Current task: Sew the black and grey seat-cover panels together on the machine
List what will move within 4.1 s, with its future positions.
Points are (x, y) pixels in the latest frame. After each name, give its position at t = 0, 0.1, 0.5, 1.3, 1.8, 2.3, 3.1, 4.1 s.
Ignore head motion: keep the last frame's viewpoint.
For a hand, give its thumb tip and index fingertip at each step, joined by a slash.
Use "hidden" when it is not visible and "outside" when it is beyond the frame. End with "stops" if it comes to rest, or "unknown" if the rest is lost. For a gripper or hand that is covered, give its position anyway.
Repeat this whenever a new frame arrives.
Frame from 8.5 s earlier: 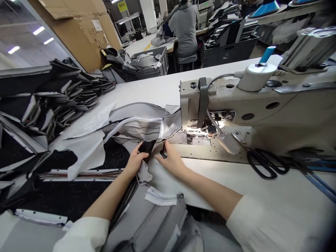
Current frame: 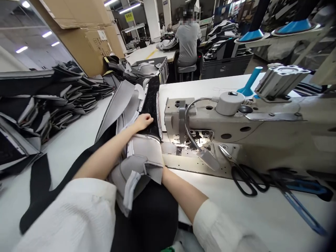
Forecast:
black and grey seat cover: hidden (130, 158) (117, 172) (117, 158) (117, 164) (116, 166) (123, 150) (128, 156)

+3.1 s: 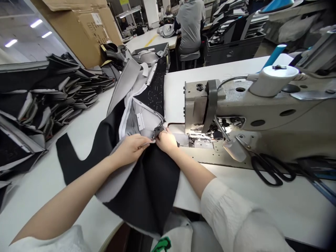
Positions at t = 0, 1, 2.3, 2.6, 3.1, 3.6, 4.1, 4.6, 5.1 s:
black and grey seat cover: (134, 143) (141, 150) (142, 148) (141, 148) (142, 148) (147, 149) stops
left hand: (149, 142)/(154, 141) (178, 152)/(184, 150) (181, 154)/(185, 150) (180, 155)/(184, 150) (181, 154)/(185, 149) (190, 152)/(190, 152) (190, 150)/(190, 151) (190, 149)/(191, 147) (190, 151)/(190, 151)
right hand: (155, 137)/(156, 137) (179, 173)/(174, 173) (192, 155)/(184, 146) (196, 160)/(187, 151) (188, 170)/(181, 166) (199, 173)/(190, 166) (199, 170)/(190, 165) (200, 169)/(190, 164) (202, 173)/(190, 164)

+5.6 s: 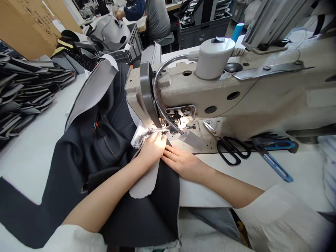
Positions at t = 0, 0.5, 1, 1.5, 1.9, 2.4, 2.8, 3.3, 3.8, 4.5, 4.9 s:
black and grey seat cover: (110, 150) (111, 149) (108, 143) (109, 133) (109, 134) (105, 135) (103, 131) (99, 133) (94, 135) (85, 128) (84, 129)
left hand: (161, 142)/(162, 144) (155, 160)/(162, 142) unknown
right hand: (169, 162)/(161, 156) (166, 193)/(152, 189) (148, 203)/(145, 200) (131, 213)/(138, 184) (132, 213)/(139, 186) (130, 210)/(139, 186) (130, 206)/(141, 184) (130, 206)/(139, 182) (129, 201)/(139, 180) (165, 156)/(156, 154) (191, 132)/(190, 128)

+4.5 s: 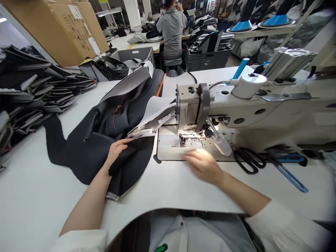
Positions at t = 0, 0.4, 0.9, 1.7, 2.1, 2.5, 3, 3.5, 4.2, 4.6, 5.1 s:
metal bobbin cover slide plate: (194, 143) (194, 143) (194, 143) (195, 145) (198, 145) (203, 145) (206, 148) stops
left hand: (128, 145)/(133, 140) (136, 151)/(142, 146) (204, 176)/(207, 163) (211, 170)/(208, 152) (214, 169)/(213, 155) (214, 166)/(215, 157) (216, 174)/(224, 174) (196, 192)/(207, 192) (175, 187)/(184, 186) (175, 185)/(186, 184) (178, 183)/(187, 182)
right hand: (190, 162)/(181, 159) (210, 142)/(208, 138) (221, 144)/(216, 138) (208, 145)/(204, 139) (210, 143)/(208, 138) (214, 145)/(210, 141) (244, 164)/(233, 160) (303, 190)/(292, 177) (195, 146)/(194, 139) (194, 141)/(196, 144) (190, 143)/(193, 142)

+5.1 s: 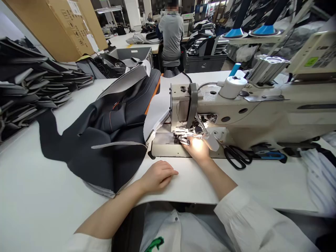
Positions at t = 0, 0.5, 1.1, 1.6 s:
blue-handled hand tool: hidden hidden (188, 185) (219, 180)
small metal bobbin: (184, 141) (184, 140) (181, 181) (190, 187)
left hand: (170, 176)/(178, 175) (170, 178)/(178, 178) (183, 183)/(183, 184) (194, 191)/(194, 191)
right hand: (183, 140)/(186, 139) (186, 141)/(186, 140) (186, 182)/(181, 174) (216, 179)/(213, 170)

